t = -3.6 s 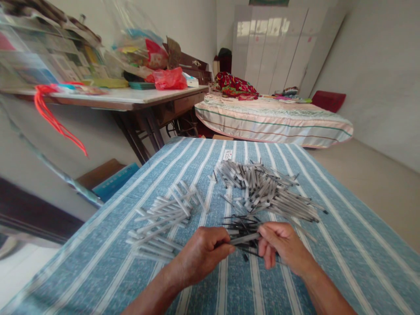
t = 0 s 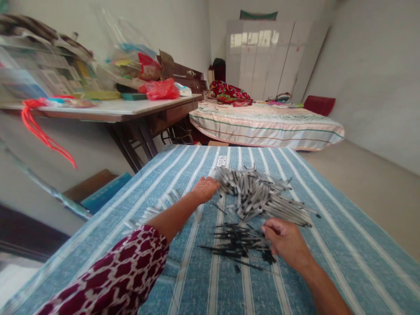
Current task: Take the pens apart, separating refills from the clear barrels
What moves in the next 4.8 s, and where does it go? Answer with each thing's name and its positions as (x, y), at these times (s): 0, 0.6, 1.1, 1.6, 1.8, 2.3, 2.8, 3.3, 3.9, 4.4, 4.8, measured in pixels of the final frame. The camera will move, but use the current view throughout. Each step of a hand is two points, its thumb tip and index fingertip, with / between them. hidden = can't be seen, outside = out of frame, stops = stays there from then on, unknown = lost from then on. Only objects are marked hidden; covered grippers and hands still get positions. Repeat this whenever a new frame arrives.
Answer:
clear pen with black refill: hidden hidden hidden (240, 239) (238, 239) (237, 242) (236, 242) (237, 244) (238, 246) (174, 208) hidden
thin pen refill: hidden (202, 182) (192, 192) stops
left hand: (213, 190)/(216, 190) (210, 195)/(215, 195) (213, 200)/(218, 202) (225, 248)/(232, 248) (223, 249)/(231, 249) (222, 250)/(229, 254) (224, 249)/(228, 255) (225, 250)/(227, 258) (228, 251)/(230, 258) (166, 215)/(170, 215) (186, 197)/(190, 191)
right hand: (263, 228)/(267, 237) (258, 231)/(262, 243) (257, 227)/(261, 241) (252, 234)/(257, 253) (250, 240)/(250, 243) (250, 237)/(254, 253) (250, 237)/(250, 244) (250, 239)/(253, 248) (251, 241)/(256, 251) (268, 231)/(272, 240) (264, 231)/(266, 238)

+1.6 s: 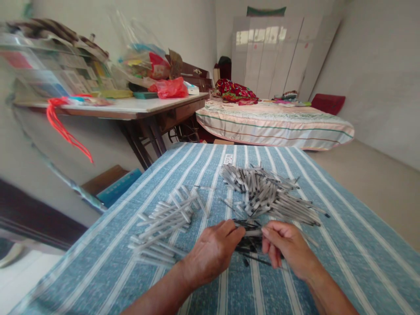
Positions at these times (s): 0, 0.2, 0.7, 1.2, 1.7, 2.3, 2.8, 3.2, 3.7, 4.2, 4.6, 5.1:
clear pen with black refill: (249, 233) (248, 232) (247, 236) (246, 235) (246, 238) (247, 239) (185, 202) hidden hidden hidden hidden hidden
thin pen refill: (203, 187) (203, 187) (203, 187) (203, 187) (203, 187) (203, 187) (203, 187) (203, 187) (214, 186) (227, 185) (236, 214) hidden
left hand: (236, 240)/(242, 240) (234, 241)/(241, 241) (233, 243)/(239, 246) (234, 241)/(238, 247) (235, 242)/(237, 250) (238, 243)/(240, 250) (178, 207)/(182, 208) (196, 192)/(199, 186) (212, 188)/(211, 185) (215, 191)/(221, 193) (233, 206)/(239, 201) (222, 203)/(226, 204)
right hand: (262, 228)/(266, 247) (260, 234)/(259, 237) (260, 230)/(263, 246) (259, 231)/(259, 238) (260, 233)/(262, 242) (261, 234)/(265, 245) (277, 227)/(280, 235) (273, 226)/(274, 233) (270, 228)/(273, 235) (268, 229)/(272, 237) (268, 229)/(271, 237) (274, 219)/(273, 220)

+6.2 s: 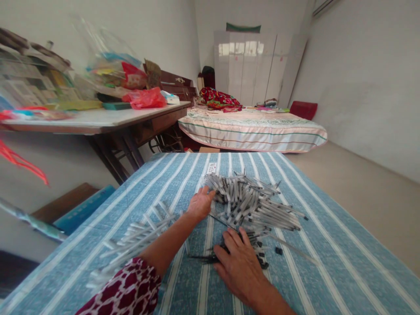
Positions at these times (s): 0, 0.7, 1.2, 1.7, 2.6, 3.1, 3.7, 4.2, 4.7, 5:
pile of black refills: (240, 249) (255, 238) (245, 241) stops
clear pen with black refill: hidden hidden (236, 245) (234, 249) (233, 246) (233, 248) (233, 248) (234, 249) (178, 217) hidden
left hand: (208, 200)/(215, 195) (219, 204)/(222, 195) (230, 251)/(230, 249) (228, 253)/(223, 258) (227, 251)/(222, 257) (227, 252)/(223, 259) (227, 253)/(223, 260) (227, 254)/(223, 259) (170, 219)/(176, 219) (168, 217)/(174, 212)
right hand: (213, 267)/(215, 252) (240, 238)/(237, 232) (243, 236)/(247, 254) (243, 242)/(247, 256) (241, 242)/(242, 246) (240, 245)/(242, 247) (241, 247)/(243, 245) (242, 244)/(244, 254) (257, 236)/(259, 242) (256, 235)/(259, 244)

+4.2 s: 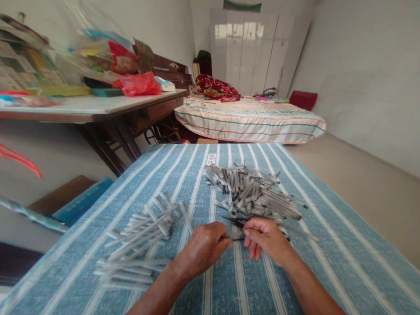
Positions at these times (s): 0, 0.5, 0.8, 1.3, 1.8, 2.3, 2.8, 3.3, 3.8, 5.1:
clear pen with black refill: (236, 235) (180, 207) hidden hidden hidden hidden hidden hidden hidden hidden
clear pen with black refill: hidden hidden hidden hidden (269, 203) (242, 240) (235, 243) stops
left hand: (229, 240)/(225, 246) (171, 209)/(177, 209) (169, 208)/(175, 202) (247, 200)/(255, 200) (268, 201)/(270, 199) (236, 247)/(236, 248) (230, 248)/(226, 253) stops
right hand: (243, 231)/(245, 240) (257, 224)/(260, 229) (257, 223)/(259, 230) (263, 212)/(265, 222) (270, 211)/(268, 216) (245, 235)/(253, 256) (242, 237)/(251, 255) (241, 236)/(248, 250) (240, 237)/(245, 247) (245, 241)/(247, 238)

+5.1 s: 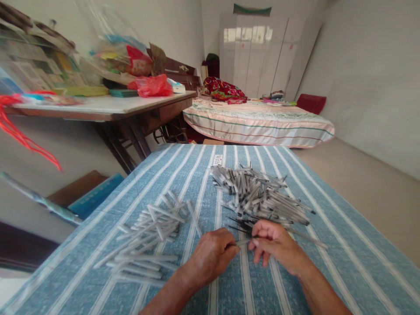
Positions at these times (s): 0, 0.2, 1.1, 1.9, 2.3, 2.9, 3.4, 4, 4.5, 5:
clear pen with black refill: (241, 242) (242, 242) (213, 228) hidden hidden hidden hidden hidden hidden hidden
clear pen with black refill: hidden hidden hidden hidden hidden hidden (249, 225) (239, 238) (237, 238) (235, 237)
left hand: (236, 248)/(233, 255) (235, 249)/(234, 255) (207, 230)/(206, 237) (186, 202)/(190, 197) (225, 183)/(228, 180) unknown
right hand: (252, 242)/(254, 239) (251, 242)/(249, 241) (269, 223)/(272, 232) (267, 222)/(267, 229) (266, 222)/(268, 232) (264, 225)/(265, 232) (267, 216)/(267, 231) (259, 223)/(263, 241) (257, 227)/(257, 241) (256, 234)/(253, 233)

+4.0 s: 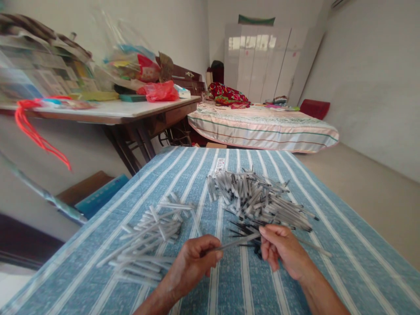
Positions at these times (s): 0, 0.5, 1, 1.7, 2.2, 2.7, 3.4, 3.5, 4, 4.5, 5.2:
clear pen with black refill: (240, 241) (237, 240) (235, 239) (238, 242) (238, 242) (188, 210) (169, 189) stops
clear pen with black refill: hidden hidden hidden hidden hidden hidden hidden hidden (210, 188) (245, 248) (244, 247)
left hand: (222, 253)/(221, 259) (219, 249)/(216, 258) (217, 249)/(215, 257) (220, 252)/(217, 259) (218, 246)/(213, 262) (174, 219)/(173, 219) (207, 190)/(204, 192) (212, 188)/(207, 189) (209, 201)/(208, 202) (231, 264)/(232, 270) (231, 259)/(232, 270)
right hand: (260, 227)/(264, 246) (258, 231)/(258, 245) (257, 238)/(254, 237) (256, 235)/(259, 246) (259, 239)/(256, 239) (275, 225)/(277, 231) (267, 228)/(271, 237) (266, 229)/(270, 238) (266, 227)/(269, 238) (261, 229)/(262, 247) (260, 235)/(261, 245)

